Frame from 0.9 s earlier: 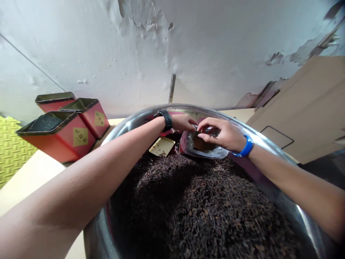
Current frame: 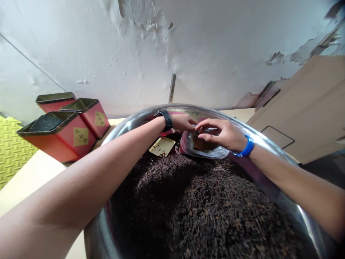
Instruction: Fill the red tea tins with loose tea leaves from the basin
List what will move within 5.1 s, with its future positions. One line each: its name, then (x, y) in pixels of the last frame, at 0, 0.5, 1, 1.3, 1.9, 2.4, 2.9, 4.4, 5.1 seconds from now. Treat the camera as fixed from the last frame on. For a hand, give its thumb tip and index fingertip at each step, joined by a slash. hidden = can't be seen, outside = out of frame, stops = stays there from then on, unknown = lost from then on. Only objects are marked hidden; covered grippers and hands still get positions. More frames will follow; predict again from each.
red tea tin with plastic liner: (203, 145) (203, 145) (204, 145) (204, 145) (203, 145) (200, 149) (204, 144) (205, 137) (203, 146)
handful of dark tea leaves: hidden hidden hidden hidden hidden hidden hidden (202, 161) (207, 130)
right hand: (200, 137)/(196, 130) (204, 128)/(196, 128) (211, 120)/(198, 125) (210, 119)/(198, 122) (208, 122)/(197, 125) (199, 137)/(193, 141) (211, 225)/(174, 185) (196, 176)/(187, 166) (199, 136)/(197, 129)

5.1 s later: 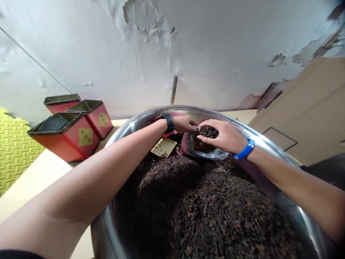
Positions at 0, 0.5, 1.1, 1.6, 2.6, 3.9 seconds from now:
right hand: (200, 137)/(198, 130) (200, 136)/(199, 130) (201, 136)/(200, 130) (200, 136)/(199, 130) (200, 136)/(199, 131) (197, 146)/(191, 147)

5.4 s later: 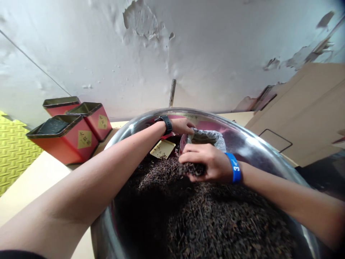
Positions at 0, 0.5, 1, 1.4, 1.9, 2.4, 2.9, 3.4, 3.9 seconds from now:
red tea tin with plastic liner: hidden (200, 151) (202, 150) (202, 151) (201, 151) (204, 142) (203, 147) (203, 144) (200, 152)
handful of dark tea leaves: (193, 169) (198, 144) hidden hidden hidden hidden hidden hidden hidden
right hand: (188, 176)/(179, 166) (195, 145)/(192, 138) (197, 158)/(194, 153) (196, 153)/(193, 152) (199, 151)/(194, 152) (189, 160)/(178, 161) (180, 204)/(172, 190) (180, 172)/(180, 171) (189, 155)/(190, 155)

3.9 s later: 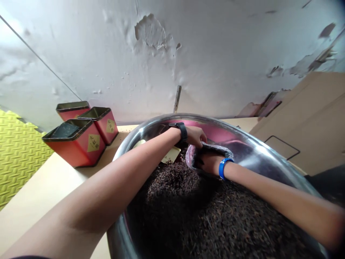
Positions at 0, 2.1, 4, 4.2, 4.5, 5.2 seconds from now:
red tea tin with plastic liner: (208, 158) (208, 155) hidden hidden (208, 151) (208, 151)
left hand: (199, 146)/(206, 147) (202, 142)/(204, 142) (214, 124)/(212, 125) (278, 167)/(267, 164) outside/(298, 229) (279, 241)/(268, 217)
right hand: (196, 161)/(197, 161) (200, 151)/(203, 152) unknown

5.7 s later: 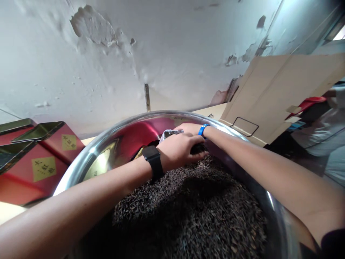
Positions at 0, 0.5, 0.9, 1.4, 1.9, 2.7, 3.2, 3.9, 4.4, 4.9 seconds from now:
red tea tin with plastic liner: (169, 137) (184, 146) (183, 146) (183, 146) (183, 146) (184, 149) (183, 148) (179, 145) stops
left hand: (208, 154)/(205, 144) (189, 151)/(189, 145) (186, 150)/(189, 144) (184, 149)/(190, 145) (183, 149)/(190, 147) (192, 144)/(184, 144) (186, 142)/(186, 141) (217, 215)/(213, 184) (197, 199)/(204, 189) (186, 150)/(192, 144)
right hand: (178, 139)/(176, 140) (175, 139)/(175, 138) (175, 139)/(175, 139) (174, 139)/(175, 139) (175, 138)/(175, 138) (178, 139)/(174, 139) (178, 136)/(176, 138) (170, 132)/(173, 137) (170, 132)/(174, 138) unknown

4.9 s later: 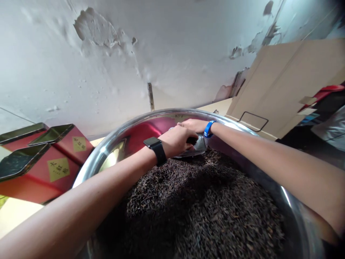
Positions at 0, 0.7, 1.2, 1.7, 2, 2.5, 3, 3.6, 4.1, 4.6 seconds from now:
left hand: (194, 147)/(199, 141) (191, 141)/(193, 136) (222, 177)/(223, 159) (214, 224)/(219, 178) (208, 186)/(217, 184) (186, 143)/(193, 141) (211, 184)/(205, 168) (206, 174)/(192, 163) (211, 184)/(198, 170) (212, 183)/(201, 171)

